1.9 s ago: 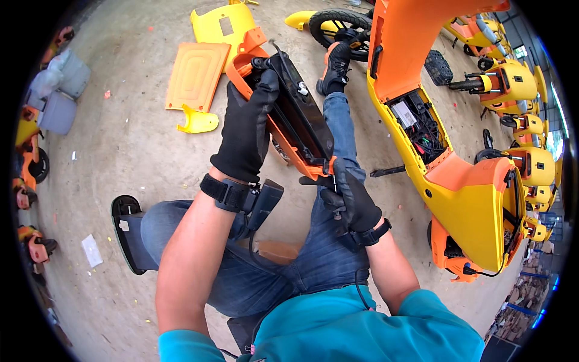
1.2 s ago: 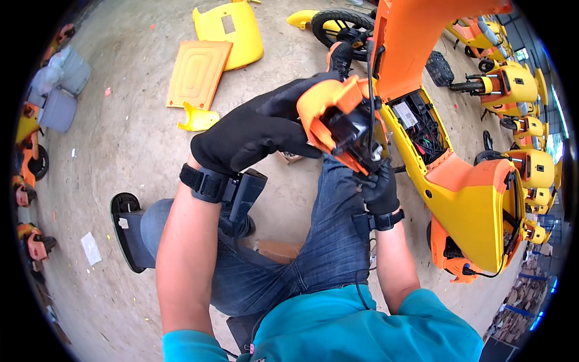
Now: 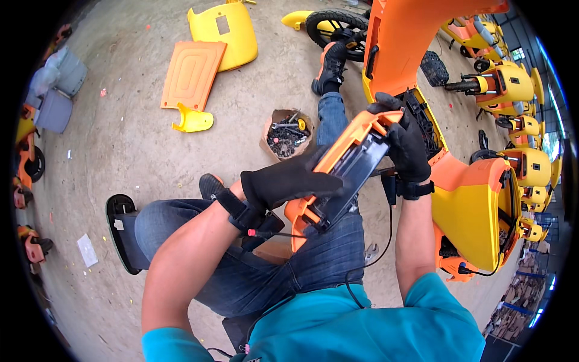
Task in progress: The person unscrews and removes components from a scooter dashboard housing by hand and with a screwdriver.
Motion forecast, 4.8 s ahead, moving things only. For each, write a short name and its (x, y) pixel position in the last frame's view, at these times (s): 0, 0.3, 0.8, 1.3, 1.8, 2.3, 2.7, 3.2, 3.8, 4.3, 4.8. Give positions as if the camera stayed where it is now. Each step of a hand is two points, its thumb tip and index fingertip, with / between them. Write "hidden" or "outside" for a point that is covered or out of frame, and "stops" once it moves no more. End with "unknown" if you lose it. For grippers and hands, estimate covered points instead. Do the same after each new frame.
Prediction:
orange housing with black module and cable: (344, 172) (316, 117) (290, 94) (296, 99) (304, 102) (308, 106) (308, 107) (307, 108) (311, 114) (316, 119) (315, 121)
small black screwdriver: hidden (391, 100) (328, 161) (344, 166) (337, 161) (343, 164) (342, 165) (342, 166) (343, 171) (344, 178) (336, 175)
left hand: (347, 181)/(345, 154) (323, 133)/(298, 103) (291, 93)/(288, 85) (290, 90)/(296, 84) (301, 96)/(306, 92) (305, 104)/(311, 100) (307, 104)/(310, 103) (308, 108)/(310, 104) (320, 116)/(314, 108) (319, 124)/(316, 117) (315, 125)/(307, 111)
right hand: (392, 119)/(382, 100) (393, 110)/(378, 105) (327, 169)/(312, 155) (342, 181)/(333, 161) (342, 183)/(339, 161) (345, 180)/(344, 157) (341, 179)/(345, 162) (343, 181)/(344, 158) (344, 184)/(345, 165) (343, 189)/(346, 174) (341, 183)/(344, 167)

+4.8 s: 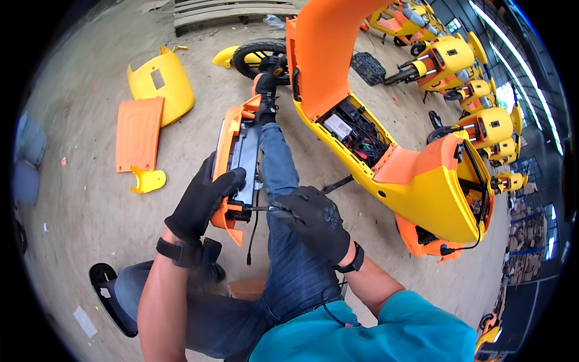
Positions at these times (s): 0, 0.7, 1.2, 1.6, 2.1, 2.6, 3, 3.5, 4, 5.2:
left hand: (237, 170)/(232, 157) (236, 179)/(232, 161) (240, 174)/(236, 161) (240, 174)/(238, 165) (242, 174)/(239, 164) (245, 177)/(241, 164) (246, 177)/(243, 165) (244, 179)/(244, 167) (246, 179)/(244, 166) (245, 173)/(244, 166)
right hand: (279, 215)/(277, 200) (275, 228)/(274, 212) (276, 226)/(275, 214) (278, 223)/(278, 211) (275, 227)/(276, 213) (278, 224)/(275, 213) (276, 227)/(277, 213) (276, 226)/(277, 216) (275, 227)/(275, 216) (274, 218)/(274, 206)

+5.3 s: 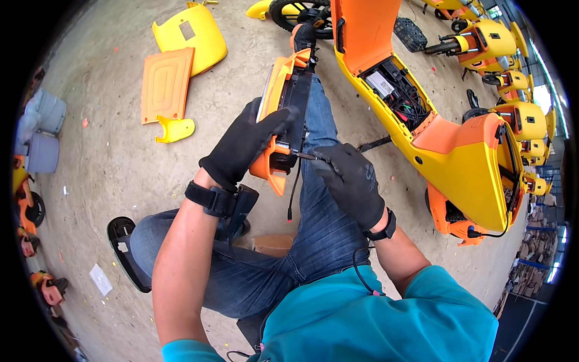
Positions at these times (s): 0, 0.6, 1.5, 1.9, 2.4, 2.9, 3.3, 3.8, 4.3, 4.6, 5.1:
orange housing with black module and cable: (284, 114) (286, 115) (285, 116) (290, 121) (285, 117) (288, 122) (283, 117) (286, 123) (290, 126) (292, 127) (279, 109)
small black screwdriver: (315, 157) (314, 159) (314, 160) (314, 173) (316, 158) (315, 168) (316, 159) (316, 166) (314, 174) (314, 177) (309, 162)
left hand: (293, 112)/(289, 108) (295, 115)/(288, 110) (293, 113)/(290, 113) (297, 121)/(293, 116) (293, 114)/(284, 115) (302, 119)/(291, 119) (293, 113)/(284, 117) (299, 119)/(288, 117) (299, 127)/(297, 117) (296, 130)/(294, 117) (287, 112)/(282, 101)
right hand: (318, 166)/(319, 154) (316, 169)/(317, 156) (317, 169)/(314, 156) (318, 182)/(307, 182) (319, 167)/(316, 154) (317, 177)/(308, 171) (320, 167)/(317, 153) (320, 174)/(311, 169) (318, 177)/(306, 183) (318, 180)/(306, 189) (309, 171)/(304, 170)

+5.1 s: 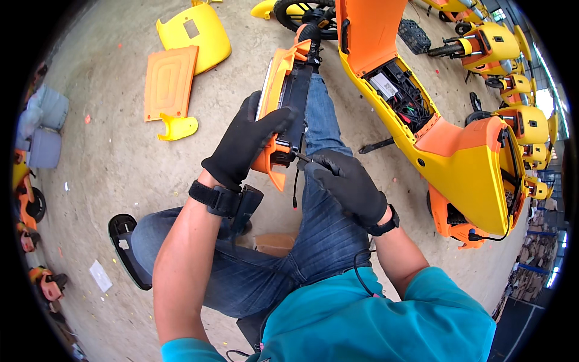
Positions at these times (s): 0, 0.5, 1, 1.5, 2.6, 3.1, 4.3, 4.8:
orange housing with black module and cable: (284, 109) (285, 108) (280, 100) (277, 92) (282, 93) (286, 108) (255, 86) (212, 69)
small black screwdriver: (312, 162) (325, 160) (330, 150) (332, 149) (327, 150) (330, 148) (330, 138) (328, 142)
left hand: (292, 111)/(286, 100) (284, 116)/(283, 101) (271, 136)/(272, 113) (262, 121)/(267, 112) (272, 133)/(269, 116) (284, 117)/(286, 109) (245, 107)/(251, 100) (215, 98)/(211, 86)
right hand: (312, 171)/(307, 170) (325, 169)/(320, 157) (324, 160)/(319, 159) (313, 160)/(320, 138) (315, 164)/(312, 133) (325, 152)/(311, 153) (320, 142)/(312, 140) (321, 145)/(307, 144)

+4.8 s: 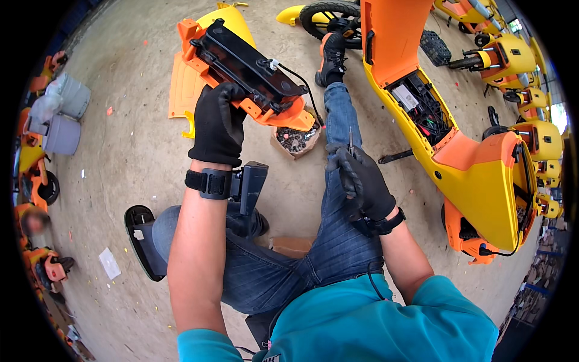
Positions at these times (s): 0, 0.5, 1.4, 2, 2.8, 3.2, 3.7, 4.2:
orange housing with black module and cable: (244, 72) (256, 79) (282, 90) (287, 91) (301, 90) (292, 91) (289, 94) (287, 95)
small black screwdriver: (351, 149) (349, 151) (339, 158) (340, 156) (343, 161) (340, 161) (338, 162) (335, 162)
left hand: (245, 100)/(243, 88) (244, 97)/(250, 90) (275, 111)/(278, 93) (268, 111)/(276, 107) (285, 94)/(294, 83) (260, 92)/(276, 85) (254, 90)/(272, 82) (262, 79)/(276, 72)
right hand: (344, 152)/(331, 150) (343, 152)/(329, 154) (328, 155)/(314, 165) (328, 160)/(317, 169) (326, 160)/(322, 166) (319, 174)/(316, 160) (325, 170)/(316, 163) (323, 171)/(313, 161)

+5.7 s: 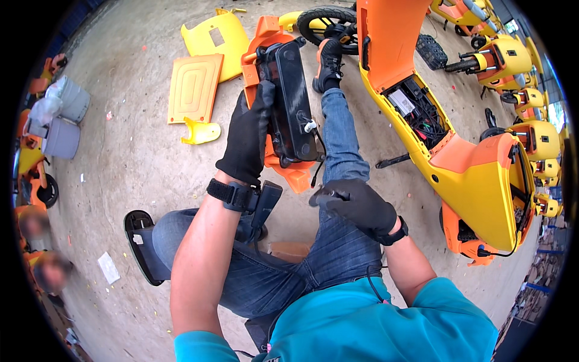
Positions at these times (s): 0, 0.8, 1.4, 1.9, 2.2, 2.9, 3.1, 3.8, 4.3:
orange housing with black module and cable: (284, 102) (306, 107) (303, 112) (301, 112) (300, 112) (297, 116) (295, 111) stops
small black screwdriver: (333, 194) (341, 128) (352, 128) (354, 134) (358, 138) (333, 160) (356, 151) (342, 141) (336, 150)
left hand: (266, 82)/(275, 82) (303, 102)/(291, 93) (294, 96)/(295, 96) (291, 93)/(296, 97) (289, 91)/(295, 97) (288, 95)/(292, 104) (280, 88)/(289, 97) (264, 93)/(283, 95) (271, 92)/(288, 101)
right hand: (322, 203)/(319, 201) (322, 143)/(319, 142) (338, 140)/(326, 142) (336, 147)/(328, 145) (334, 152)/(329, 130) (325, 163)/(318, 144) (336, 156)/(332, 140) (337, 153)/(327, 148) (323, 162)/(320, 149)

